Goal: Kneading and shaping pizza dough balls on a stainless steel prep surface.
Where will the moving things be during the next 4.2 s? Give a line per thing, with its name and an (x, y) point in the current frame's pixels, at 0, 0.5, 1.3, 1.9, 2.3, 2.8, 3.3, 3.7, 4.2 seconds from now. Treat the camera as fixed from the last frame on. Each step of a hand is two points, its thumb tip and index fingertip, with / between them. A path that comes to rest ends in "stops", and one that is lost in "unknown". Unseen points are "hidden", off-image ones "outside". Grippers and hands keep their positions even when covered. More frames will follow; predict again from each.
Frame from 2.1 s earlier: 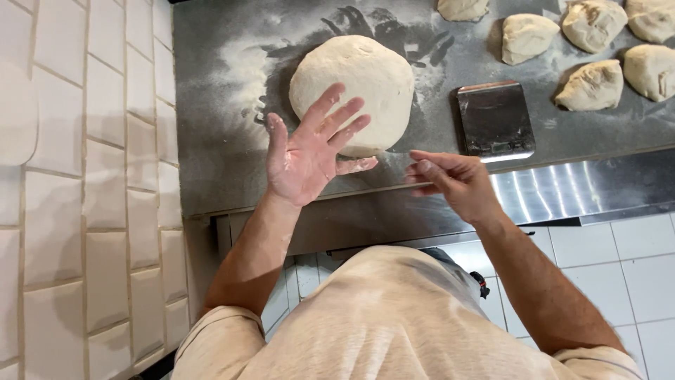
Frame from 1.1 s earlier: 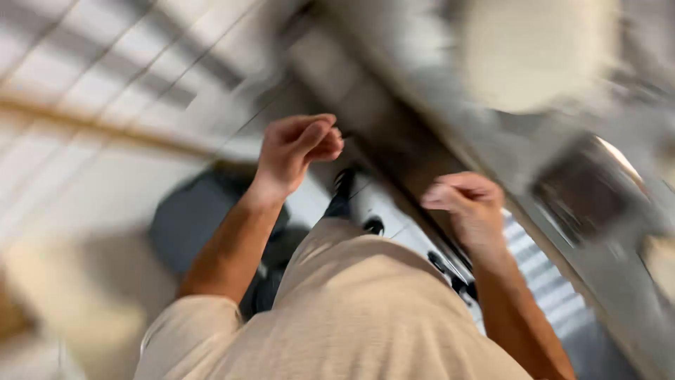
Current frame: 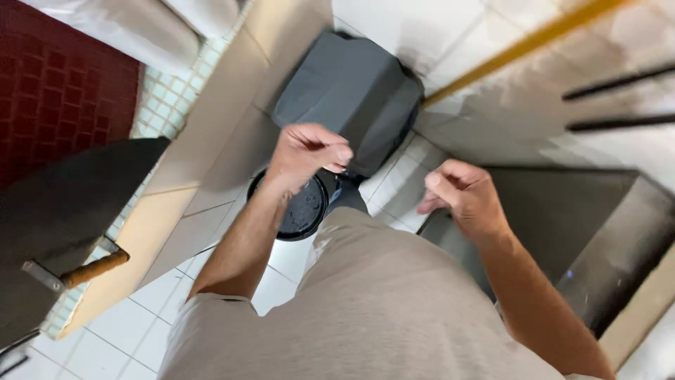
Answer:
left hand: (342, 146)/(339, 146) (369, 141)/(378, 101) (368, 116)/(367, 100) (381, 106)/(355, 86) (346, 60)/(327, 63) (344, 69)/(339, 59) (298, 61)/(336, 52) (318, 57)/(342, 42) (355, 60)/(368, 37)
right hand: (431, 180)/(429, 184) (388, 75)/(351, 93) (351, 97)/(362, 120) (367, 76)/(341, 75) (351, 89)/(325, 94) (331, 97)/(313, 96) (356, 94)/(345, 114) (357, 90)/(349, 102) (380, 81)/(374, 92)

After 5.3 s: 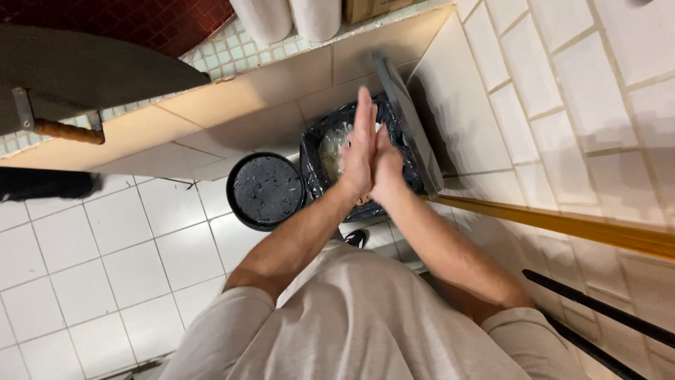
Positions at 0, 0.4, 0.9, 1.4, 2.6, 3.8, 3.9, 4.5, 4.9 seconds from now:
left hand: (364, 120)/(368, 92) (331, 117)/(352, 90) (317, 112)/(367, 95) (318, 103)/(372, 116) (366, 132)/(379, 124) (383, 168)/(388, 153) (385, 168)/(388, 156) (413, 150)/(413, 138) (396, 172)/(402, 162)
right hand: (390, 120)/(364, 128) (389, 126)/(369, 122) (375, 131)/(375, 122) (380, 169)/(369, 147) (405, 146)/(403, 142) (400, 153)/(399, 152) (397, 155)/(393, 149) (426, 116)/(405, 123) (402, 138)/(382, 148)

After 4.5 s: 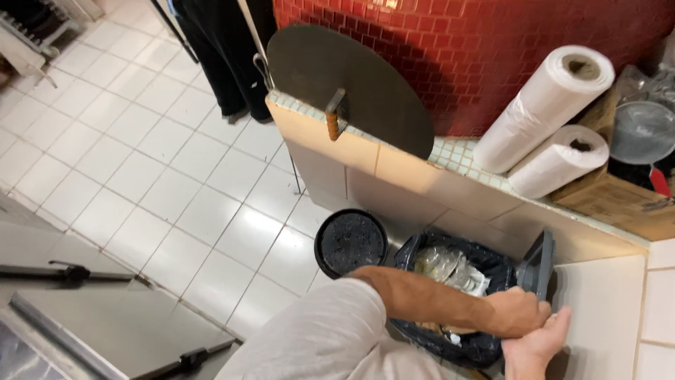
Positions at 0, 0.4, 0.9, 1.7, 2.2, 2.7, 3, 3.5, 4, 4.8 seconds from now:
left hand: (530, 327)/(536, 318) (507, 331)/(518, 328) (536, 317)/(545, 320) (567, 313)/(560, 264) (469, 373)/(522, 368) (477, 351)/(524, 349) (494, 293)/(515, 297) (481, 289)/(492, 292) (478, 292)/(487, 297) (480, 302)/(488, 303)
right hand: (565, 312)/(538, 301) (540, 311)/(508, 303) (591, 335)/(508, 297) (564, 327)/(539, 280) (564, 336)/(539, 300) (531, 349)/(534, 343) (537, 342)/(535, 327) (519, 325)/(519, 316) (516, 329)/(518, 342) (518, 328)/(511, 317)

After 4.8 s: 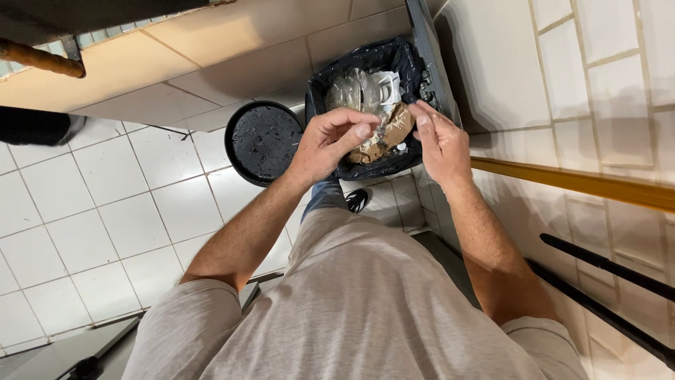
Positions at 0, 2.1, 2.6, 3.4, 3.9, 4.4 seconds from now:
left hand: (366, 130)/(376, 122) (466, 35)/outside outside outside outside (328, 93)/(396, 57)
right hand: (420, 117)/(411, 109) outside unknown

